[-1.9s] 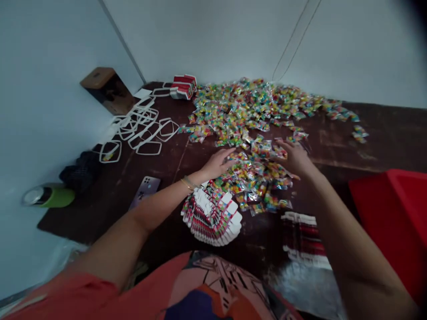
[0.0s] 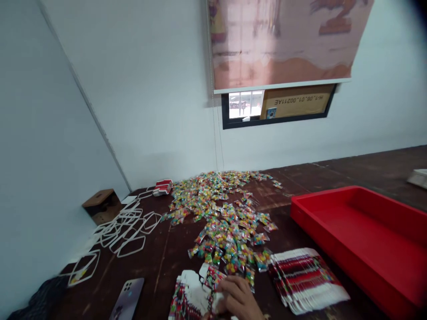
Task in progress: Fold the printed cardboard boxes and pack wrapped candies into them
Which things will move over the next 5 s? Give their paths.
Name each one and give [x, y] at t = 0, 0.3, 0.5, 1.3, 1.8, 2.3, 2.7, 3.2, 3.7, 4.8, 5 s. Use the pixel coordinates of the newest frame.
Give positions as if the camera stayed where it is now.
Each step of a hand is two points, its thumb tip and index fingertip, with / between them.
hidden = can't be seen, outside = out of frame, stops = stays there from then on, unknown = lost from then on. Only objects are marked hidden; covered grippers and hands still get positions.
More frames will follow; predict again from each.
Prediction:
printed cardboard candy box: [215, 293] outside outside outside outside outside outside outside outside hidden hidden
right hand: outside/[216, 310] outside outside outside outside outside outside outside outside outside [220, 285]/[227, 276]

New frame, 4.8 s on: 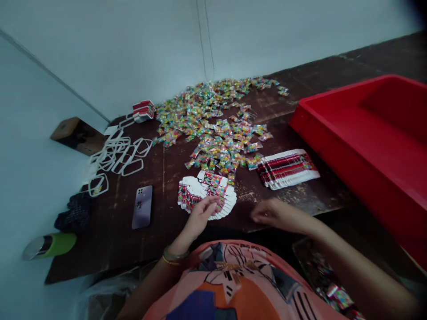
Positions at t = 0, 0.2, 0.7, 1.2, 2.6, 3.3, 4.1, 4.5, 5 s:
printed cardboard candy box: [213, 181] [213, 181] [208, 181] [231, 229] [227, 223] [230, 238] [221, 243] stops
left hand: [218, 203]/[221, 198] [215, 205]/[217, 202] [207, 199]/[200, 186] [232, 233]/[233, 231] [239, 229]/[235, 223] [226, 232]/[228, 220] [219, 231]/[225, 215] [220, 234]/[224, 209] [220, 231]/[223, 211]
right hand: [255, 219]/[256, 222] [213, 183]/[218, 177] [212, 182]/[215, 179] [226, 220]/[230, 214] [233, 219]/[236, 222] [244, 225]/[238, 227] [223, 228]/[223, 227] [221, 230]/[214, 231] [225, 230]/[219, 233]

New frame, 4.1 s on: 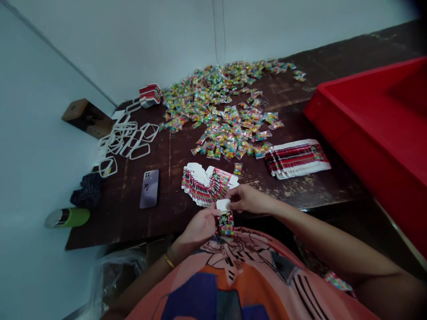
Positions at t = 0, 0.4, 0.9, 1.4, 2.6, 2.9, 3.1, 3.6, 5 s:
printed cardboard candy box: [225, 221] [226, 223] [228, 223] [227, 224] [225, 220] [220, 212] [210, 186] [228, 192] [227, 195]
wrapped candy packet: [238, 168] [238, 168] [238, 168] [238, 168] [238, 168] [238, 168] [238, 168] [245, 187] hidden
left hand: [223, 213]/[229, 199] [223, 216]/[228, 194] [224, 213]/[227, 196] [220, 214]/[227, 198] [226, 216]/[231, 201] [217, 212]/[223, 205] [206, 189]/[205, 183] [231, 203]/[231, 187] [232, 193]/[236, 190]
right hand: [227, 211]/[227, 210] [224, 212]/[218, 213] [229, 211]/[222, 214] [229, 214]/[218, 213] [234, 216]/[225, 208] [243, 181]/[232, 174] [249, 165]/[241, 157] [245, 187]/[240, 185] [234, 193]/[227, 192]

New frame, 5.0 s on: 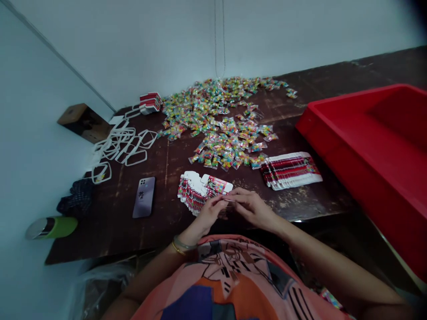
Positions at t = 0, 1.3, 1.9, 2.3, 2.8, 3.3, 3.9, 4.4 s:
printed cardboard candy box: [218, 185] [218, 185] [212, 191] [218, 219] [226, 221] [229, 234] [223, 237] [205, 239]
left hand: [230, 203]/[233, 200] [209, 199]/[215, 194] [209, 202]/[208, 191] [227, 225]/[228, 225] [233, 215]/[231, 213] [227, 226]/[228, 226] [217, 232]/[224, 213] [203, 240]/[205, 231]
right hand: [232, 204]/[225, 202] [292, 243]/[288, 236] [221, 189]/[217, 188] [225, 211]/[221, 206] [232, 212]/[226, 205] [235, 230]/[231, 226] [223, 229]/[214, 228] [255, 163]/[246, 160]

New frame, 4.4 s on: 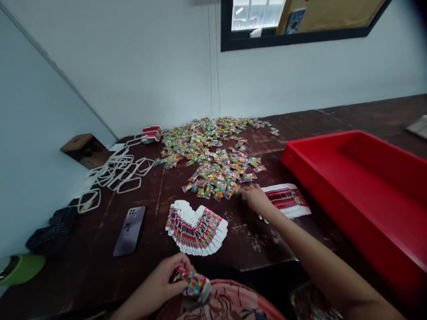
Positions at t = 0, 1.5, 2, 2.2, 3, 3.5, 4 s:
printed cardboard candy box: [193, 284] [215, 258] [214, 257] [217, 257] [233, 266] hidden hidden
printed cardboard candy box: [211, 220] [211, 220] [211, 220] [211, 220] [211, 220] [209, 222] [203, 239]
left hand: [191, 286]/[194, 273] [212, 244]/[225, 251] [215, 246]/[225, 241] [217, 256]/[224, 245] [229, 260]/[236, 249] [203, 254]/[209, 249] [208, 242]/[212, 234]
right hand: [247, 194]/[239, 191] [225, 243]/[224, 240] [223, 250]/[215, 244] [224, 244]/[216, 241] [244, 250]/[236, 244] [216, 229]/[217, 217] [216, 240]/[213, 229]

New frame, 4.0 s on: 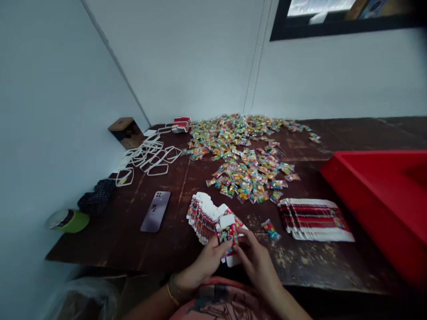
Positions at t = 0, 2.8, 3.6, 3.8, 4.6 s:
printed cardboard candy box: [230, 238] [242, 270] [241, 283] [239, 285] [223, 245]
left hand: [234, 243]/[236, 234] [237, 283]/[250, 259] [237, 280]/[243, 271] [236, 279]/[242, 270] [225, 246]/[226, 239]

